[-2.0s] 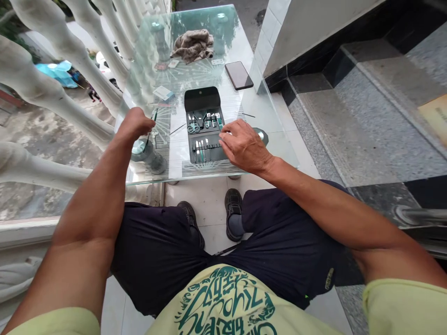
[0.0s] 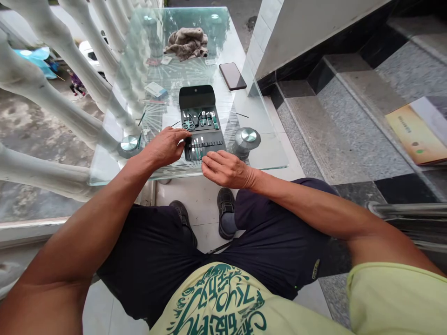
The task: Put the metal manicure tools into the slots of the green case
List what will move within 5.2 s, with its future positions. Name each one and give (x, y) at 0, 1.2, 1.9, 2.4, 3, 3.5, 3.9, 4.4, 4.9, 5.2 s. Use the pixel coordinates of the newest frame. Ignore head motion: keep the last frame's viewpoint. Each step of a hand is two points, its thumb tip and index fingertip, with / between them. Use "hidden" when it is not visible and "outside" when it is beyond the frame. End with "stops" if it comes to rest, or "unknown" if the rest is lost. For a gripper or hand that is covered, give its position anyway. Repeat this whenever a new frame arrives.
flat metal manicure tool: hidden hidden hidden hidden hidden hidden (139, 117) (166, 110) (207, 131) (210, 142)
left hand: (183, 145)/(194, 140) (188, 149)/(196, 144) (187, 147)/(196, 144) (146, 119)/(148, 114) (141, 148)/(135, 140) unknown
right hand: (206, 167)/(203, 167) (205, 157)/(201, 163) (204, 161)/(198, 157) (211, 152)/(204, 150) (217, 145)/(215, 152) (215, 145)/(214, 152) (220, 139)/(216, 145) (218, 136)/(208, 131) (209, 152)/(197, 150) (215, 152)/(206, 154)

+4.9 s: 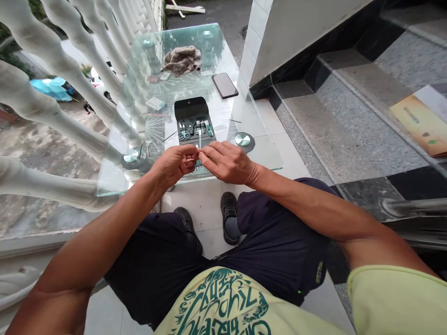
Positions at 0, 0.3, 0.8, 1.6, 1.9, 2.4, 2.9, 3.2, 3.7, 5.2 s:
flat metal manicure tool: (200, 140) (204, 150) (213, 159) (205, 163) (204, 161) (203, 160) (204, 161) (204, 160) (202, 154) (199, 154)
left hand: (202, 153)/(190, 153) (203, 154)/(195, 159) (179, 154)/(192, 146) (181, 159)/(196, 149) (182, 158)/(197, 149) (183, 159)/(196, 150) (184, 159)/(196, 151) (184, 159)/(196, 151) (185, 160)/(197, 152) (138, 154)/(136, 152)
right hand: (204, 159)/(194, 159) (210, 159)/(202, 161) (221, 172)/(216, 174) (211, 172)/(210, 176) (209, 174)/(208, 178) (207, 174)/(208, 179) (207, 176)/(207, 180) (207, 175)/(206, 180) (209, 161)/(207, 169) (212, 157)/(212, 165)

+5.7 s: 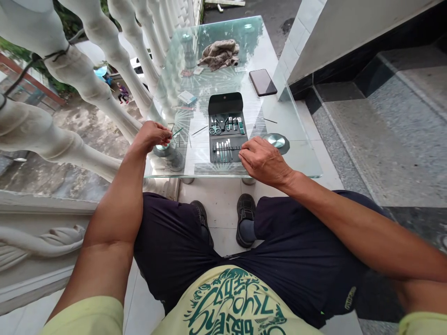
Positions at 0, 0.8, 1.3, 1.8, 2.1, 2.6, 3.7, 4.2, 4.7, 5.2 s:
thin dark metal pick: (200, 130) (201, 128) (177, 116) (196, 122) (236, 138) hidden (232, 152) stops
left hand: (175, 138)/(170, 135) (193, 134)/(195, 133) (179, 125)/(177, 122) (204, 132)/(197, 130) (241, 145)/(230, 142) (232, 138)/(227, 142) (220, 148)/(223, 150) (220, 146)/(224, 146) (169, 136)/(168, 134) (176, 138)/(175, 139)
right hand: (241, 154)/(238, 162) (242, 151)/(239, 160) (242, 152)/(241, 161) (237, 151)/(235, 158) (232, 153)/(237, 158) (243, 162)/(245, 169) (235, 161)/(237, 163) (233, 155)/(238, 160) (244, 153)/(250, 161) (241, 158)/(248, 166)

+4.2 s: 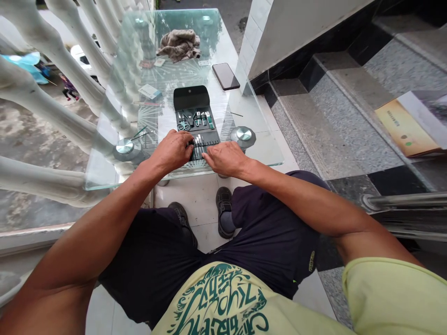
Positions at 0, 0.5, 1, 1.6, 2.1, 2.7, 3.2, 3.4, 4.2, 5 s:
slim dark metal manicure tool: hidden hidden (141, 139) (152, 125) (208, 140) (209, 154) (206, 151) (205, 150) (202, 145) (206, 145)
left hand: (191, 145)/(195, 144) (131, 137)/(130, 136) (140, 140)/(139, 141) (156, 136)/(152, 138) (210, 149)/(203, 148) (191, 143)/(195, 144) (193, 148)/(196, 149) (192, 150)/(195, 150) (193, 150)/(195, 154) (140, 140)/(132, 128)
right hand: (205, 153)/(211, 157) (216, 150)/(222, 157) (213, 155)/(220, 162) (213, 150)/(218, 156) (212, 155)/(204, 155) (213, 161)/(208, 166) (210, 161)/(209, 164) (209, 160)/(209, 164) (209, 152)/(211, 159) (215, 145)/(217, 154)

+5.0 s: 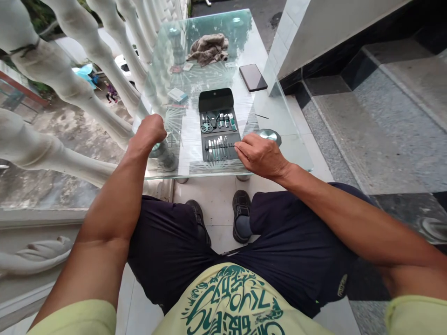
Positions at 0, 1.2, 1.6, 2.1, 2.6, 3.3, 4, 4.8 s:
slim teal-handled metal tool: hidden (226, 140) (236, 149) (232, 150) (231, 146) stops
left hand: (166, 139)/(160, 128) (228, 145)/(219, 142) (216, 136)/(214, 139) (213, 143)/(214, 143) (212, 145)/(213, 150) (170, 130)/(170, 129) (172, 140)/(167, 134) (239, 143)/(226, 146)
right hand: (236, 147)/(237, 155) (229, 156)/(219, 153) (240, 160)/(230, 158) (235, 161)/(230, 162) (230, 152)/(232, 161) (237, 147)/(232, 149) (238, 147)/(234, 152) (230, 157)/(236, 165)

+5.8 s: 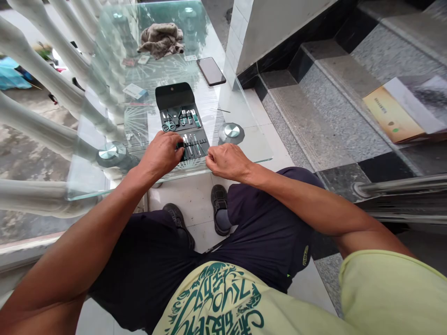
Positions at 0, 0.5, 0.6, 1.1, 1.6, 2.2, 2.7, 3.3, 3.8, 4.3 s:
small teal metal manicure tool: (204, 151) (204, 151) (204, 149) (204, 146) (204, 146) (204, 145) (204, 144) (201, 140) stops
left hand: (182, 150)/(188, 145) (182, 148)/(188, 148) (182, 149)/(188, 148) (194, 154)/(188, 149) (193, 154)/(189, 148) (193, 154)/(189, 149) (193, 154)/(189, 150) (192, 154)/(189, 151) (134, 118)/(133, 120) (142, 143)/(139, 135)
right hand: (208, 157)/(211, 162) (208, 156)/(209, 163) (208, 155)/(209, 160) (211, 152)/(212, 154) (210, 152)/(211, 154) (210, 148)/(211, 156) (210, 150)/(210, 155) (204, 143)/(204, 144) (216, 135)/(219, 141) (214, 142)/(217, 148)

